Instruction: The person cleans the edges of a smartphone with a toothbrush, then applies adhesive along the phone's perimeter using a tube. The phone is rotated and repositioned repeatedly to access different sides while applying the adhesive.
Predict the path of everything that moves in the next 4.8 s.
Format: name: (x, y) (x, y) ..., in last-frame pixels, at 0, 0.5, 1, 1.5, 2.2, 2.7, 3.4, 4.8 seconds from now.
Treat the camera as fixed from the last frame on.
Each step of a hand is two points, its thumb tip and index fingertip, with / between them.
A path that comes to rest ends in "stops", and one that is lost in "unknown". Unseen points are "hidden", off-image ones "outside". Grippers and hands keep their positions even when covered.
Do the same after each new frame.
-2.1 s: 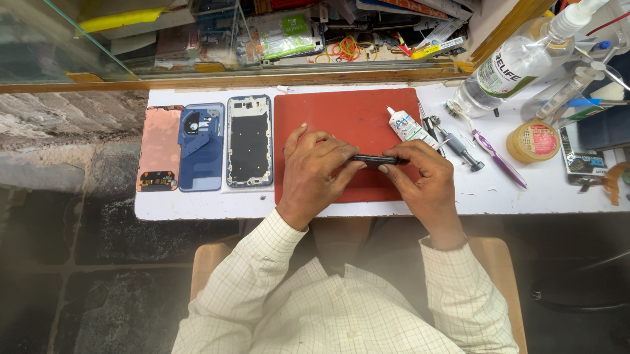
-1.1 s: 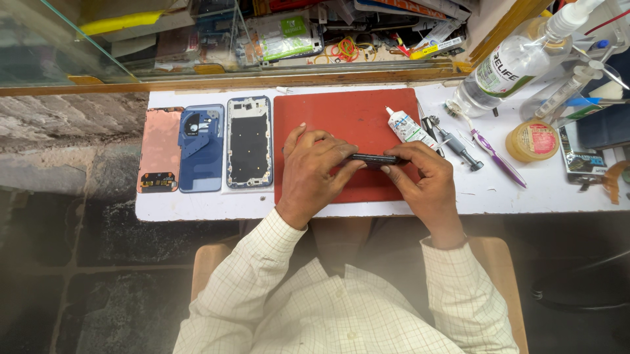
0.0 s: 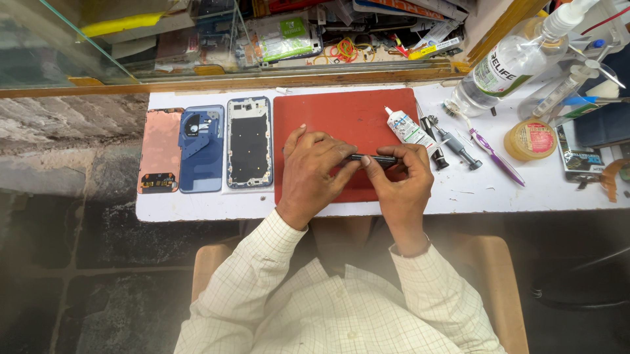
left hand: (358, 163)/(353, 150) (359, 169)/(353, 160) (359, 173)/(354, 166) (349, 165)/(350, 152) (347, 157)/(347, 143) (363, 166)/(352, 153) (365, 168)/(352, 154) (363, 164)/(352, 148)
right hand: (367, 160)/(380, 152) (370, 161)/(380, 155) (382, 165)/(386, 154) (393, 168)/(387, 152) (386, 167)/(388, 149) (373, 182)/(385, 147) (404, 221)/(397, 219) (419, 145)/(441, 129)

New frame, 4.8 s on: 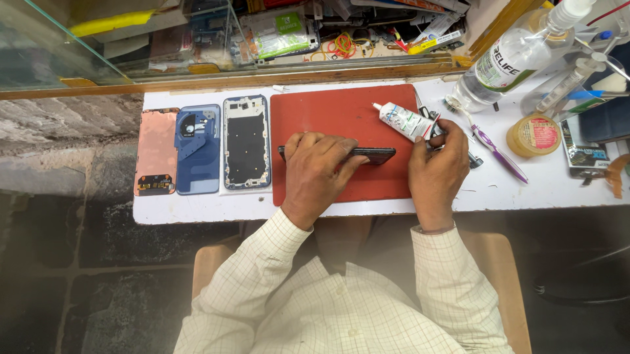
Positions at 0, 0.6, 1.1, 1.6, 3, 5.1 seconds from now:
white adhesive tube: (405, 121) (391, 116) (391, 121) (450, 141) (386, 166) (402, 166)
left hand: (364, 160)/(353, 145) (365, 160)/(354, 147) (365, 160)/(354, 147) (366, 158)/(353, 143) (356, 150)/(346, 136) unknown
right hand: (421, 140)/(443, 123) (420, 130)/(421, 117) (399, 130)/(409, 108) (457, 152)/(475, 137) (395, 182)/(409, 166) (410, 181)/(423, 165)

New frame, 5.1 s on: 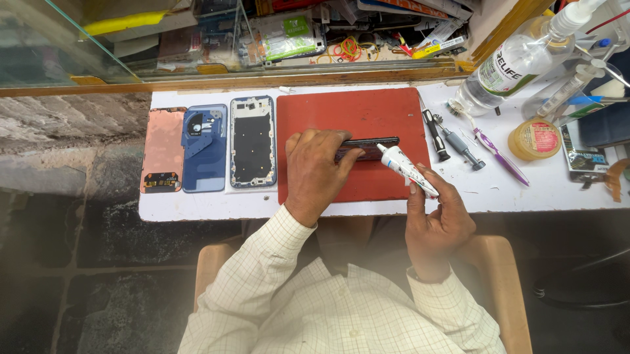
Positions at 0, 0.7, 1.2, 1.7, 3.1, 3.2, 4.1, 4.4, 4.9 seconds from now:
black smartphone: hidden (344, 148) (345, 148) (345, 148) (344, 148) (343, 148) (382, 129) stops
white adhesive tube: (407, 168) (412, 167) (415, 167) (421, 167) (431, 168) (433, 169) (439, 164) stops
right hand: (413, 184)/(427, 169) (422, 183)/(434, 169) (423, 184)/(436, 170) (428, 184)/(441, 170) (438, 183)/(453, 171) (441, 183)/(456, 171) (449, 180)/(471, 169) (446, 177)/(468, 166) (451, 176)/(472, 165)

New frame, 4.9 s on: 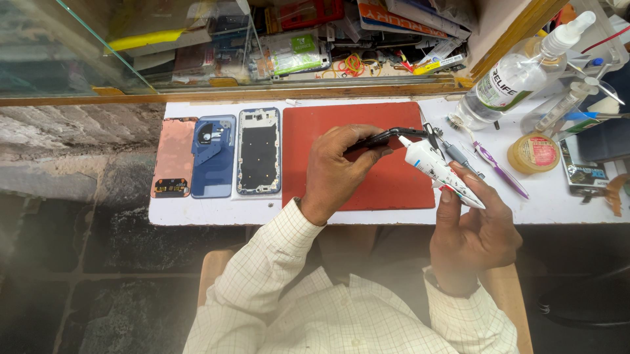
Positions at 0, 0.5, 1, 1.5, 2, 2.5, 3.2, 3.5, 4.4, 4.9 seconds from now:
black smartphone: (381, 141) (385, 129) (388, 128) (387, 127) (386, 127) (385, 128) (384, 128) (385, 128) (321, 136) (370, 148)
white adhesive tube: (439, 170) (429, 167) (405, 161) (409, 158) (412, 157) (417, 157) (416, 157) (428, 156) (414, 146) (429, 134)
left hand: (385, 150)/(381, 134) (377, 138)/(368, 126) (373, 137)/(370, 123) (376, 138)/(372, 125) (376, 138)/(371, 125) (378, 137)/(371, 125) (376, 136)/(369, 125) (377, 136)/(370, 124) (298, 140)/(293, 120) (335, 154)/(325, 140)
right hand: (449, 187)/(470, 176) (439, 185)/(459, 176) (415, 179)/(433, 163) (418, 175)/(437, 161) (421, 176)/(440, 162) (426, 175)/(445, 162) (424, 175)/(444, 162) (436, 174)/(456, 161) (428, 156)/(436, 145) (440, 143)/(444, 132)

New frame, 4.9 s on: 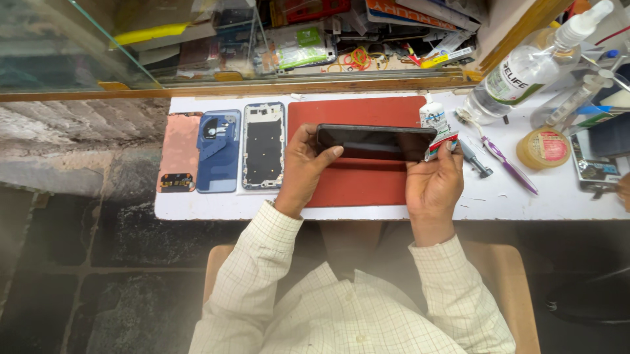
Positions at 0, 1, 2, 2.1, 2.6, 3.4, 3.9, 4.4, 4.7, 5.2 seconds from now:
black smartphone: (375, 143) (365, 121) (367, 130) (360, 122) (373, 138) (375, 145) (373, 145) (375, 148) (382, 146) (386, 145)
white adhesive tube: (436, 128) (364, 206) (378, 211) (386, 213) (444, 185) (479, 178) (484, 181) (467, 184) (385, 186) (370, 178)
left hand: (339, 149)/(328, 135) (333, 145)/(328, 127) (341, 154)/(330, 134) (339, 148)/(320, 118) (344, 152)/(338, 127) (338, 151)/(343, 139) (334, 152)/(340, 139) (336, 155)/(341, 139) (344, 156)/(349, 140) (348, 158)/(353, 138)
right hand: (448, 137)/(452, 126) (378, 205)/(393, 133) (384, 207)/(393, 139) (396, 210)/(401, 146) (461, 195)/(473, 171) (485, 196)/(504, 185) (492, 199)/(511, 189) (470, 198)/(490, 189) (398, 205)/(412, 189) (378, 195)/(389, 179)

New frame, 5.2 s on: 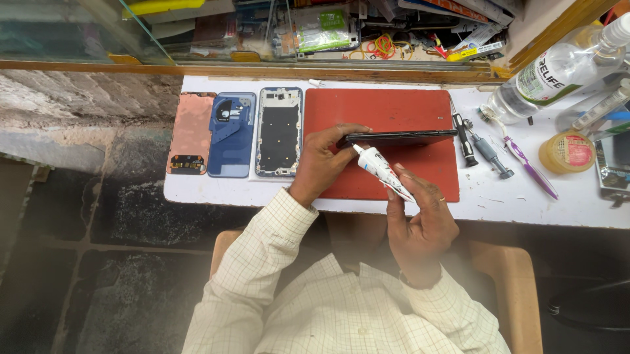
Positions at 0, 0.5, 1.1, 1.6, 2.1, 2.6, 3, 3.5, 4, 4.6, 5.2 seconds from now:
black smartphone: (400, 138) (400, 138) (397, 137) (396, 137) (396, 136) (395, 135) (391, 135) (389, 135) (385, 135) (381, 135) (379, 134)
white adhesive tube: (384, 171) (385, 168) (385, 165) (383, 164) (386, 164) (394, 163) (401, 161) (411, 161) (424, 159) (434, 156) (435, 157)
left hand: (360, 149)/(367, 129) (358, 150)/(366, 129) (358, 147)/(364, 128) (358, 147)/(363, 129) (358, 145)/(362, 127) (362, 145)/(362, 128) (359, 146)/(357, 128) (355, 145)/(354, 127) (352, 144)/(351, 127) (348, 144)/(346, 127) (346, 143)/(345, 126)
right hand: (391, 189)/(404, 173) (391, 185)/(404, 169) (392, 182)/(403, 167) (391, 182)/(403, 166) (392, 180)/(404, 166) (400, 179)/(411, 164) (407, 177)/(420, 164) (419, 176)/(432, 161) (431, 174)/(444, 159) (441, 172)/(453, 160) (441, 174)/(454, 161)

